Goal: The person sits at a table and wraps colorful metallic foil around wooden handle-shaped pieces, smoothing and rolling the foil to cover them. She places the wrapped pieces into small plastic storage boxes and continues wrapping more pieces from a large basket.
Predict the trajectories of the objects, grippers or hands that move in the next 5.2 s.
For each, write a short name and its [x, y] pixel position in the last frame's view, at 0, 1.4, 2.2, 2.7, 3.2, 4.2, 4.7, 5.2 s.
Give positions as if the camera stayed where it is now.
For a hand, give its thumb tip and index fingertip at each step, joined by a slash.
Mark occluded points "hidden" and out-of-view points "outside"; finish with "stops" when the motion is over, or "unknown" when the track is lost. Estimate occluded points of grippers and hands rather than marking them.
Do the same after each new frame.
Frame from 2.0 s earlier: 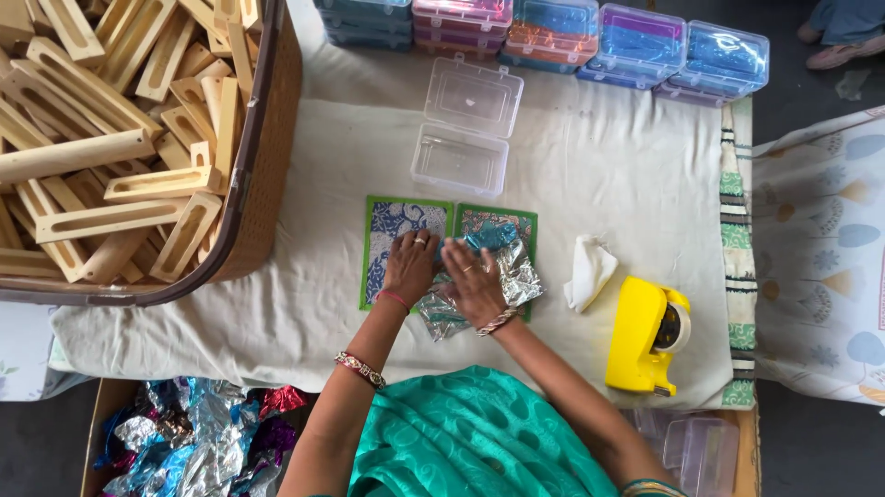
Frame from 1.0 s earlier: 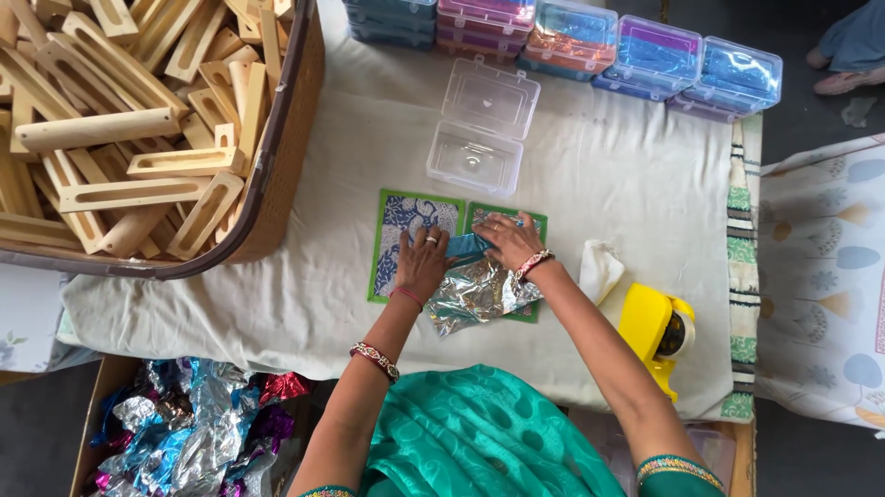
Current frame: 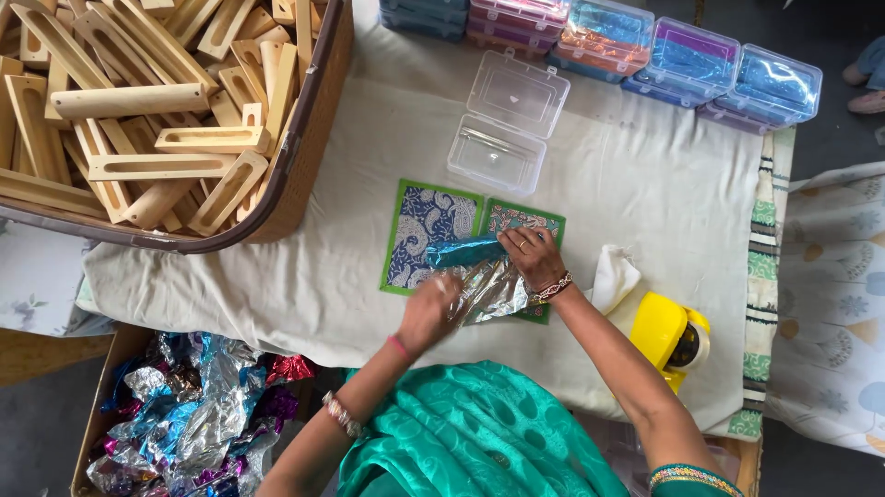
blue foil-wrapped wooden piece: [472, 255] [474, 241] [462, 248] [462, 249] [493, 248] [488, 269] [473, 272] [477, 269]
left hand: [465, 303]/[462, 285] [464, 241]/[459, 222] [407, 247]/[418, 229] [407, 255]/[400, 229] [462, 254]/[459, 234] [461, 281]/[462, 261] [399, 280]/[404, 254] [451, 287]/[434, 258]
right hand: [510, 249]/[500, 234] [504, 245]/[498, 222] [504, 257]/[504, 231] [504, 255]/[504, 230] [518, 254]/[529, 220] [516, 285]/[522, 267] [522, 284]/[517, 255] [519, 281]/[515, 252]

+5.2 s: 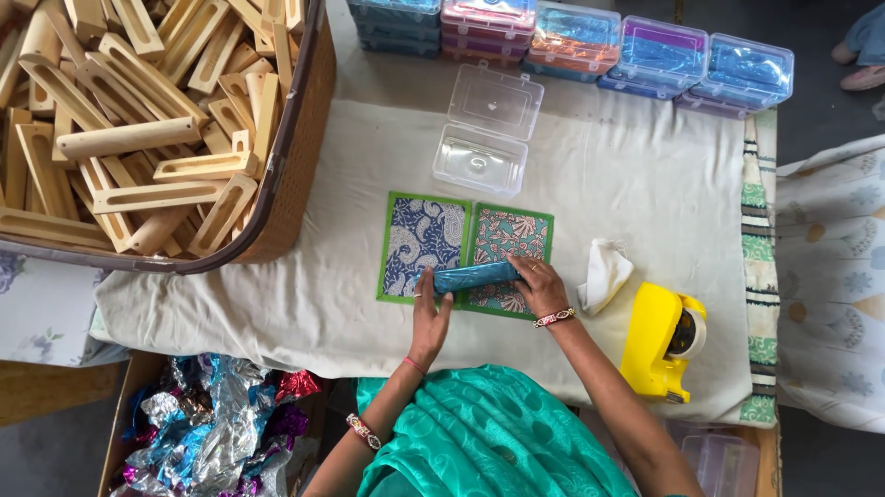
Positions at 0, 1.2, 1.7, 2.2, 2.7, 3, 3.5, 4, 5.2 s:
blue foil-wrapped wooden piece: [472, 276] [474, 262] [477, 267] [476, 134] [470, 136] [473, 137] [473, 139] [481, 139] [494, 137]
left hand: [447, 295]/[429, 268] [438, 266]/[426, 257] [439, 266]/[436, 257] [443, 117]/[442, 111] [433, 134]/[431, 126] [438, 141]/[436, 134] [448, 159]/[444, 138] [445, 175]/[434, 134] [451, 165]/[447, 136]
right hand: [514, 285]/[507, 256] [511, 264]/[517, 251] [510, 268]/[520, 262] [510, 156]/[518, 155] [505, 149]/[516, 143] [509, 149]/[519, 140] [483, 163]/[484, 126] [482, 150]/[452, 135] [482, 143]/[464, 127]

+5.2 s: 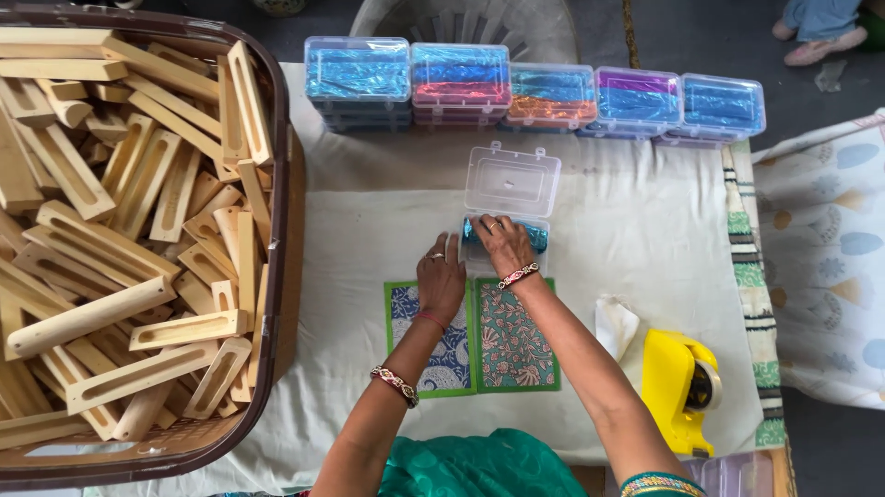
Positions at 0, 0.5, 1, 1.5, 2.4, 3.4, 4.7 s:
blue foil-wrapped wooden piece: [505, 235] [506, 245] [506, 243] [506, 241] [497, 236] [486, 245] [486, 245]
clear plastic box with open lid: [505, 235] [506, 248] [506, 245] [505, 243] [499, 241] [486, 230] [484, 237]
left hand: [461, 263]/[454, 234] [463, 250]/[471, 234] [460, 248]/[466, 238] [462, 247]/[464, 242] [482, 268]/[477, 238] [466, 276]/[457, 259] [455, 256]/[448, 240]
right hand: [491, 237]/[470, 221] [540, 271]/[546, 245] [539, 257]/[545, 237] [538, 254]/[549, 240] [529, 255]/[531, 229] [523, 252]/[535, 236] [519, 260]/[517, 242]

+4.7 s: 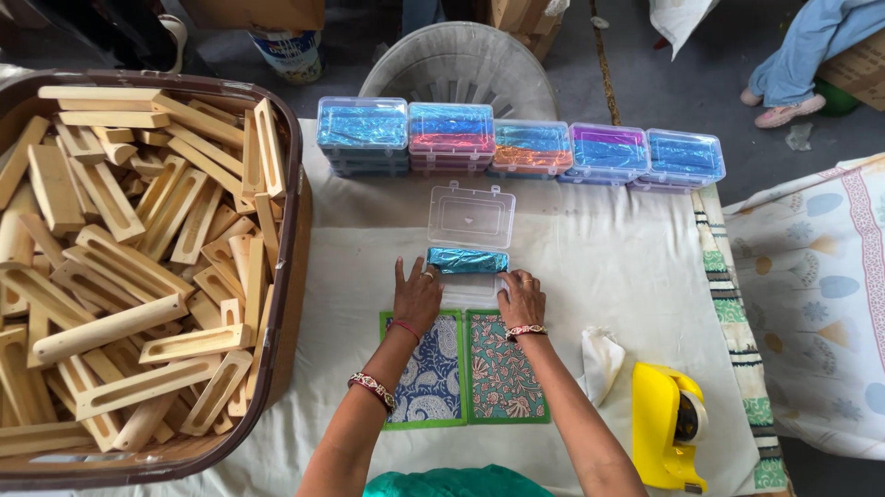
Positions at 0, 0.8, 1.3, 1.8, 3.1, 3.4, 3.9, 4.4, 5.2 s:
clear plastic box with open lid: [467, 268] [479, 286] [468, 305] [468, 305] [468, 305] [468, 305] [468, 305] [468, 272] [458, 266]
slotted wooden handle piece: [147, 385] [147, 385] [147, 385] [180, 398] [95, 346] [416, 413] [403, 396] [425, 444] [481, 385]
slotted wooden handle piece: [195, 344] [195, 344] [195, 344] [214, 368] [106, 325] [439, 397] [441, 358] stops
white wiping cloth: [600, 363] [600, 363] [600, 363] [600, 363] [600, 363] [600, 363] [600, 363] [600, 363] [522, 360]
left hand: [441, 286]/[435, 271] [378, 463]/[376, 447] outside [196, 409]/[193, 357] [146, 367]/[136, 342] [435, 387]/[441, 380] [396, 370]/[401, 374] [411, 435]/[425, 411] [455, 377]/[479, 372]
right hand: [504, 290]/[501, 274] [454, 307]/[456, 291] [508, 422]/[505, 403] [505, 422]/[505, 415] [496, 393]/[502, 389] [500, 390]/[504, 383] [504, 339]/[508, 327] [499, 291]/[501, 284] [546, 395]/[539, 379]

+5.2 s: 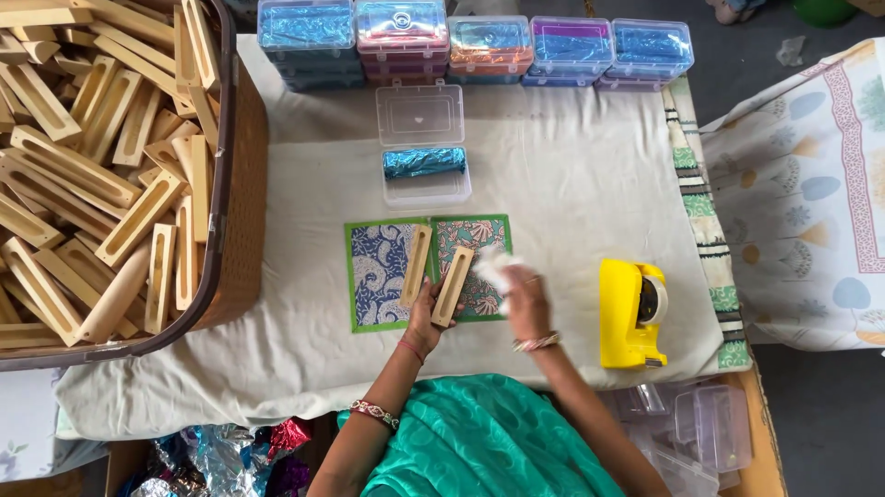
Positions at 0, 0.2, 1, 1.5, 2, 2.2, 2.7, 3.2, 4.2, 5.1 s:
slotted wooden handle piece: [452, 286] [456, 281] [456, 283] [456, 277] [451, 288] [455, 276] [463, 260] [454, 278] [440, 281] [467, 277]
white wiping cloth: [495, 269] [456, 286] [477, 250] [442, 297] [464, 253] [452, 305] [462, 274] [467, 259] [444, 251] [488, 248]
left hand: [427, 279]/[451, 277] [427, 278]/[452, 284] [426, 278]/[453, 277] [418, 281]/[445, 289] [420, 279]/[451, 277] [416, 279]/[445, 275] [443, 286]/[450, 274] [443, 288]/[449, 275] [415, 274]/[448, 295] [452, 280]/[470, 293]
right hand: [512, 287]/[504, 271] [464, 298]/[452, 295] [477, 265]/[468, 260] [460, 321]/[444, 307] [466, 276]/[459, 251] [456, 331]/[443, 315] [468, 280]/[459, 273] [472, 269]/[459, 261] [435, 265]/[435, 248] [495, 225]/[485, 232]

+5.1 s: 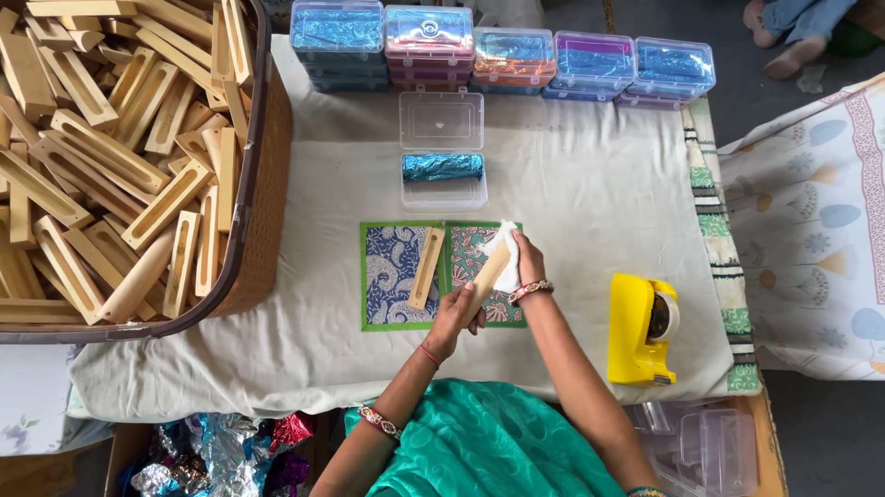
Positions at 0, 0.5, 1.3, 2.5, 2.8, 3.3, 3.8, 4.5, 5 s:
slotted wooden handle piece: [484, 282] [470, 262] [494, 299] [466, 275] [469, 289] [467, 288] [465, 281] [464, 267] [477, 273]
white wiping cloth: [505, 254] [468, 289] [508, 272] [504, 299] [498, 288] [494, 263] [479, 337] [466, 261] [484, 326]
left hand: [470, 284]/[486, 298] [446, 271]/[476, 275] [495, 310]/[495, 298] [458, 263]/[478, 263] [467, 275]/[482, 283] [467, 276]/[477, 287] [455, 267]/[464, 262] [443, 278]/[462, 270] [435, 274]/[459, 270]
right hand: [514, 231]/[501, 238] [464, 306]/[472, 276] [502, 253]/[493, 251] [506, 284]/[517, 264] [490, 271]/[493, 261] [494, 277]/[481, 265] [475, 318]/[468, 304] [466, 254]/[465, 240] [482, 321]/[473, 305]

